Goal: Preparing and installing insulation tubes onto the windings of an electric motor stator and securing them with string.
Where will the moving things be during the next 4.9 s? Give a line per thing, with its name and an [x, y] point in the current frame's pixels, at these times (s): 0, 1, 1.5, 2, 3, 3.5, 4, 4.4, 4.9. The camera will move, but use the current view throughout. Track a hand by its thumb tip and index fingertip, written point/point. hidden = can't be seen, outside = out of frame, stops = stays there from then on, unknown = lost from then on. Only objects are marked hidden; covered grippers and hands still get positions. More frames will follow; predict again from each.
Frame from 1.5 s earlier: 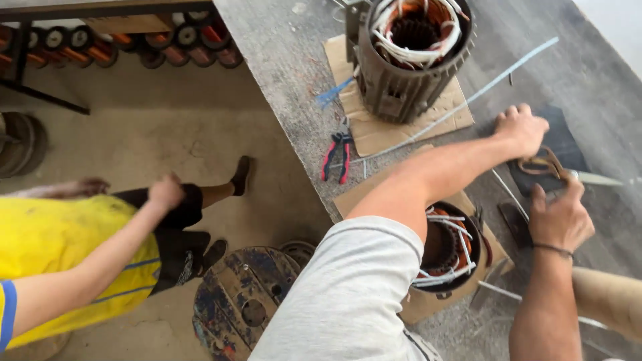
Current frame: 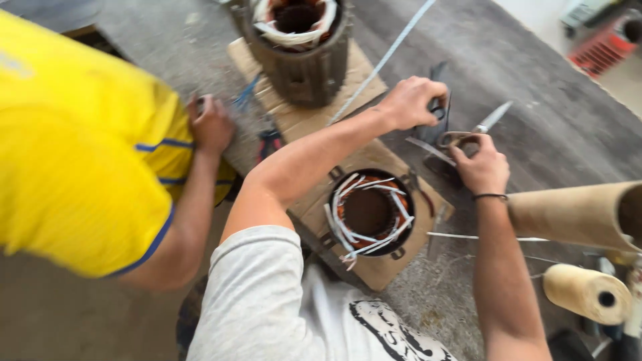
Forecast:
dark gray sheet: [435, 112] [223, 29] outside outside hidden hidden hidden hidden hidden
right hand: [451, 147]/[470, 138] [485, 184]/[487, 177] unknown

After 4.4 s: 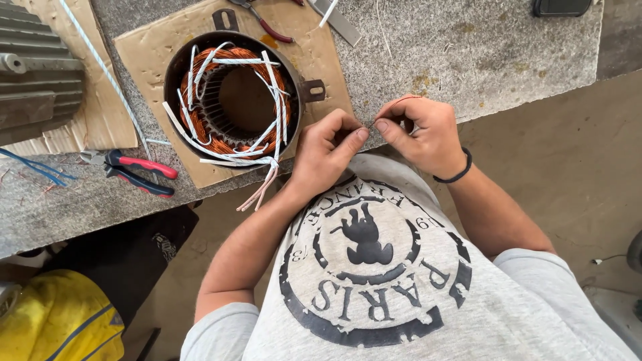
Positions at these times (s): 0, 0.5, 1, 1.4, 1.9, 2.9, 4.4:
thin copper wire loop: [373, 120] [373, 129] [375, 131] [374, 118] [373, 115] hidden [398, 90]
thin white string: [383, 30] [383, 30] [383, 30] [383, 30] [383, 30] hidden outside
left hand: [367, 127]/[366, 129] [367, 132]/[369, 130] [368, 135]/[368, 132] [364, 125]/[365, 122] [356, 124]/[358, 122] [384, 94]/[382, 92] [453, 302]/[415, 288]
right hand: [377, 119]/[382, 120] [377, 126]/[384, 132] [378, 129]/[387, 136] [381, 113]/[381, 110] [379, 111]/[380, 110] [392, 50]/[394, 49] [407, 58]/[402, 56]

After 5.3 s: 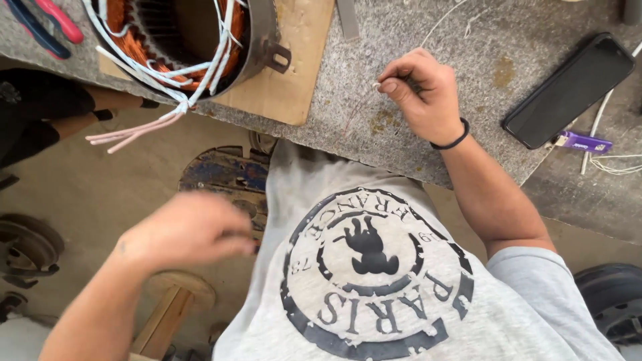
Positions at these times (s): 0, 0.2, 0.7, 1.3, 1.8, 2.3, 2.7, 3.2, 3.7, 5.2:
thin copper wire loop: [361, 105] [362, 110] [385, 84] [387, 75] [383, 72] [383, 72] [383, 71] [385, 71] [384, 82] [385, 91]
thin white string: [441, 20] [454, 26] [474, 20] [482, 28] [481, 27] [479, 30] [477, 31] [477, 32] [473, 32] [469, 23]
left hand: [258, 242]/[238, 252] [334, 121]/[337, 109] [378, 76]/[382, 71] [387, 68]/[389, 62] [384, 68]/[379, 56] [382, 73]/[380, 60] [380, 73]/[383, 57] [386, 72]/[384, 53] stops
right hand: [383, 82]/[382, 79] [384, 89]/[383, 84] [385, 86]/[387, 75] [380, 83]/[382, 76] [382, 83]/[387, 70] [388, 78]/[386, 70] [385, 77]/[386, 69] [384, 80]/[385, 65] [390, 74]/[387, 70] [389, 73]/[394, 48]

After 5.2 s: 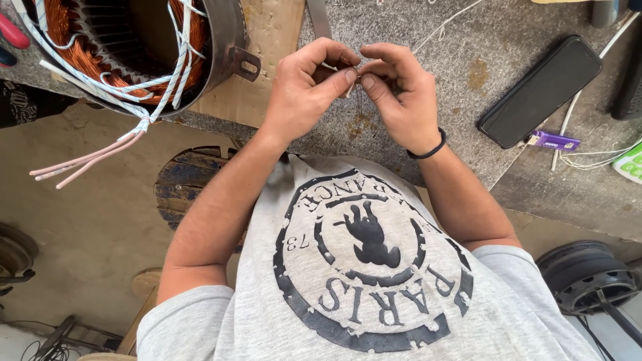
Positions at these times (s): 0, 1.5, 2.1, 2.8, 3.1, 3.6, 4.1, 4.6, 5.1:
thin copper wire loop: [358, 95] [355, 94] [355, 98] [362, 99] [364, 100] [358, 104] [357, 105] [357, 105] [342, 109]
thin white string: [439, 28] [425, 27] [357, 35] [361, 36] [361, 34] [359, 33] [359, 35] [360, 32] [368, 36]
left hand: [358, 72]/[357, 62] [355, 79]/[354, 70] [356, 83]/[354, 69] [355, 88]/[358, 75] [355, 86]/[357, 68] [358, 79]/[354, 72] [355, 82]/[357, 77] [355, 78]/[359, 72] [345, 78]/[351, 72]
right hand: [361, 77]/[365, 51] [358, 83]/[363, 62] [357, 80]/[357, 70] [367, 74]/[369, 78] [370, 73]/[371, 78] [364, 77]/[365, 80] [365, 77]/[368, 80] [364, 78]/[367, 82] [356, 81]/[358, 83]

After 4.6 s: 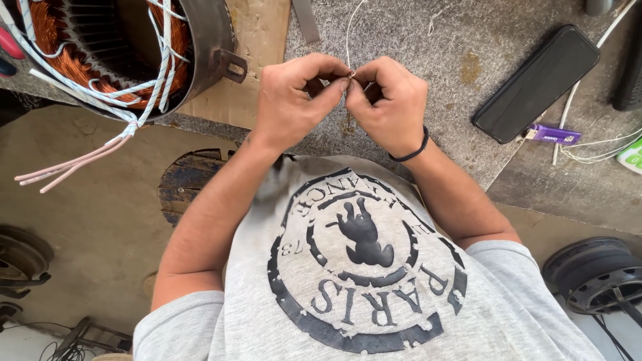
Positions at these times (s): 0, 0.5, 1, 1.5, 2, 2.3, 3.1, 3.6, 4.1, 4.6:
thin copper wire loop: [348, 105] [334, 110] [326, 107] [334, 88] [336, 87] [329, 87] [327, 96] [319, 106] [321, 140] [323, 128]
thin white string: [348, 33] [356, 36] [348, 40] [355, 33] [356, 28] [366, 18] [342, 77] [340, 87] outside [443, 35]
left hand: [344, 79]/[348, 73] [335, 79]/[340, 73] [342, 77]/[340, 70] [335, 89]/[325, 82] [330, 94]/[317, 85] [326, 103]/[335, 91] [319, 105]/[322, 107] [307, 120]/[313, 118] [285, 158]/[288, 160] [290, 133]/[305, 118]
right hand: [355, 79]/[358, 82] [346, 82]/[349, 84] [343, 88]/[356, 78] [340, 92]/[340, 70] [350, 68]/[356, 67] [342, 67]/[346, 68] [349, 63]/[360, 63] [341, 95]/[344, 57] [363, 104]/[368, 106] [346, 138]/[353, 129]

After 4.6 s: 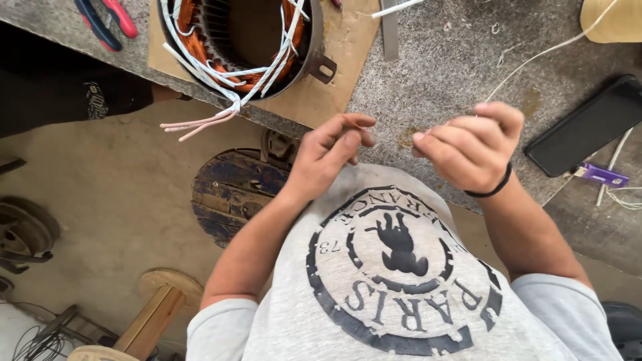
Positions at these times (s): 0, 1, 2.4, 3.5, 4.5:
thin copper wire loop: [391, 135] [371, 124] [408, 120] hidden hidden
thin white string: [522, 66] [509, 68] [555, 76] hidden hidden
left hand: [358, 136]/[371, 125] [342, 95]/[338, 111] [364, 92]/[362, 88] [366, 81]/[368, 62] [135, 70]/[151, 57]
right hand: [413, 146]/[418, 140] [400, 135]/[406, 136] [421, 125]/[429, 126] [425, 100]/[430, 98] [211, 135]/[216, 123]

